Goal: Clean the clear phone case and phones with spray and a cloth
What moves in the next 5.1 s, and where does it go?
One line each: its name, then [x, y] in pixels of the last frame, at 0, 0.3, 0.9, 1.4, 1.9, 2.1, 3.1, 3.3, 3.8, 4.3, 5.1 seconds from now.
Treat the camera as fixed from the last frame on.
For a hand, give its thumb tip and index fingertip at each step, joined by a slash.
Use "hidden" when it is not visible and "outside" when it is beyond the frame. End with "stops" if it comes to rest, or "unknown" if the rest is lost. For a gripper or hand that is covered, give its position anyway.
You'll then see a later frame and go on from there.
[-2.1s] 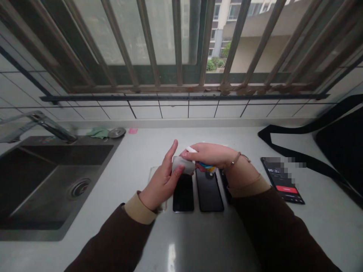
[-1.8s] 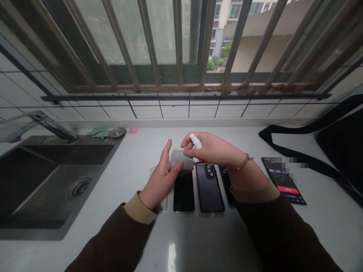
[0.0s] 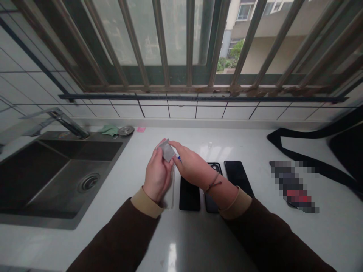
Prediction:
grey cleaning cloth: [168, 152] [167, 149] [168, 149] [168, 149] [169, 149] [171, 151] [180, 160] [181, 159] [182, 160] [181, 161] [181, 157]
small white spray bottle: [179, 158] [177, 156] [178, 157] [178, 157] [181, 154] [193, 142] [190, 145] [189, 144] [191, 145] [188, 144] [211, 142]
small clear bottle cap: [210, 145] [210, 145] [210, 145] [210, 145] [210, 145] [210, 145] [208, 143] [207, 143] [206, 127] [193, 134] hidden
left hand: [160, 147]/[165, 140] [162, 146]/[164, 137] [162, 145]/[164, 136] [162, 145]/[164, 136] [161, 146]/[163, 137] [162, 147]/[167, 139] [174, 151]/[185, 149] [174, 151]/[186, 149] [175, 152]/[187, 150] [176, 152]/[187, 149] [174, 150]/[184, 145]
right hand: [174, 158]/[167, 144] [173, 157]/[168, 142] [173, 156]/[169, 140] [174, 156]/[168, 142] [176, 153]/[175, 137] [188, 140]/[189, 133] [202, 129]/[196, 132] [212, 144]/[207, 140] [207, 126]/[207, 126] [189, 141]/[192, 131] [212, 138]/[212, 132]

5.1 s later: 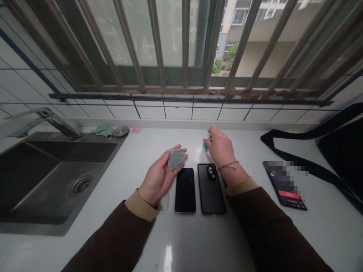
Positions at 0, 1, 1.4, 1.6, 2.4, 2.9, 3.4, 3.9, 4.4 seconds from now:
grey cleaning cloth: [176, 159] [174, 158] [175, 154] [182, 143] [185, 193] [215, 154] [195, 163] [180, 193] [214, 166]
clear phone case: [164, 201] [164, 201] [164, 201] [164, 201] [181, 176] [186, 179] [196, 195] [181, 178] [188, 184]
left hand: [170, 151]/[180, 147] [165, 149]/[173, 140] [161, 147]/[175, 145] [159, 158]/[157, 158] [178, 157]/[177, 161] [176, 156]/[188, 158] [186, 163]/[203, 164] [169, 155]/[185, 154] [176, 156]/[192, 156]
right hand: [208, 139]/[208, 133] [178, 152]/[181, 159] [179, 148]/[181, 156] [186, 140]/[190, 149] [190, 186]/[187, 189] [220, 158]/[215, 161] [195, 183]/[184, 172] [185, 204]/[177, 204] [223, 160]/[215, 163]

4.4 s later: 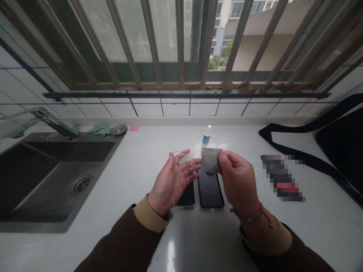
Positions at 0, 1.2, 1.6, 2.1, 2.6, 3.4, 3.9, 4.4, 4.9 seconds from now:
grey cleaning cloth: [211, 160] [198, 157] [181, 180] [182, 190] [183, 189] [202, 166] [187, 163] [188, 171] [180, 194]
clear phone case: [185, 178] [189, 178] [176, 173] [170, 169] [174, 172] [188, 180] [196, 196] [188, 186] [167, 172]
left hand: [174, 152]/[189, 152] [179, 154]/[193, 151] [160, 152]/[175, 146] [153, 151]/[167, 145] [158, 153]/[173, 147] [175, 158]/[189, 150] [182, 161]/[196, 160] [172, 160]/[185, 156] [146, 155]/[164, 146]
right hand: [219, 154]/[212, 158] [203, 163]/[197, 155] [188, 186]/[178, 184] [184, 186]/[178, 188] [183, 181]/[180, 184] [210, 156]/[201, 158] [192, 175]/[179, 170] [191, 176]/[186, 176] [187, 189]/[178, 193]

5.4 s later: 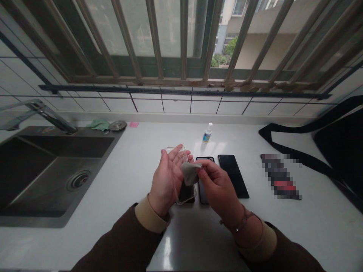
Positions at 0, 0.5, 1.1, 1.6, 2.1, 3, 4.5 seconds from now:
grey cleaning cloth: [191, 172] [180, 189] [181, 184] [193, 168] [182, 179] [217, 149] [172, 181]
clear phone case: [180, 175] [169, 167] [168, 165] [180, 166] [186, 163] [190, 171] [173, 160]
left hand: [164, 149]/[182, 145] [151, 146]/[170, 143] [149, 145]/[168, 141] [163, 144]/[172, 141] [172, 148]/[179, 143] [181, 152]/[191, 147] [163, 146]/[168, 139]
right hand: [197, 169]/[191, 169] [190, 188]/[180, 191] [191, 180]/[183, 182] [196, 166]/[190, 167] [187, 181]/[179, 180] [222, 153]/[216, 148] [182, 192]/[169, 191]

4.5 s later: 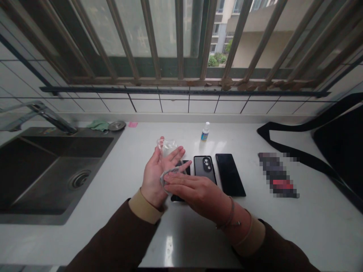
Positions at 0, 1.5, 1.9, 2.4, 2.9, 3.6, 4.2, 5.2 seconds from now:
grey cleaning cloth: [167, 179] [175, 173] [185, 159] [180, 169] [176, 181] [197, 156] [182, 162] [174, 230]
clear phone case: [170, 159] [169, 156] [182, 164] [158, 155] [156, 153] [188, 180] [176, 169] hidden
left hand: [160, 146]/[165, 138] [162, 147]/[167, 142] [175, 150]/[182, 144] [143, 146]/[155, 139] [142, 146]/[149, 137] [199, 168]/[200, 155] [177, 154]/[171, 143] [166, 156]/[164, 153]
right hand: [177, 190]/[164, 189] [188, 178]/[175, 178] [195, 168]/[182, 162] [186, 172]/[177, 169] [181, 179]/[174, 177] [207, 164]/[196, 156] [194, 170]/[182, 168] [179, 226]/[172, 230]

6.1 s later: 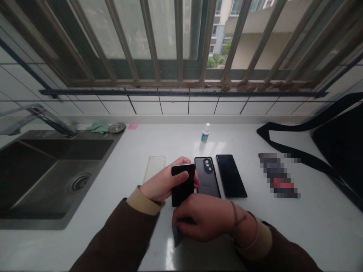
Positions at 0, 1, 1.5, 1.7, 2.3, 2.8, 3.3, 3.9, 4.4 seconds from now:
grey cleaning cloth: [176, 230] [175, 178] [170, 188] [176, 177] [170, 187] [172, 181] [176, 175] [174, 177] [179, 167]
black smartphone with silver edge: [183, 184] [180, 188] [171, 174] [176, 183] [169, 173] [174, 180] [176, 180] [164, 171] [164, 168]
left hand: [187, 169]/[190, 170] [168, 154]/[190, 163] [157, 151]/[177, 154] [166, 152]/[185, 157] [157, 153]/[175, 153] [163, 154]/[180, 155] [162, 154]/[178, 155] [144, 153]/[162, 150] [139, 155]/[158, 150]
right hand: [182, 229]/[176, 235] [182, 187]/[169, 184] [178, 195]/[167, 195] [183, 185]/[171, 182] [177, 195]/[166, 192] [180, 191]/[167, 188] [184, 184]/[171, 177] [183, 185]/[170, 179] [189, 178]/[175, 169]

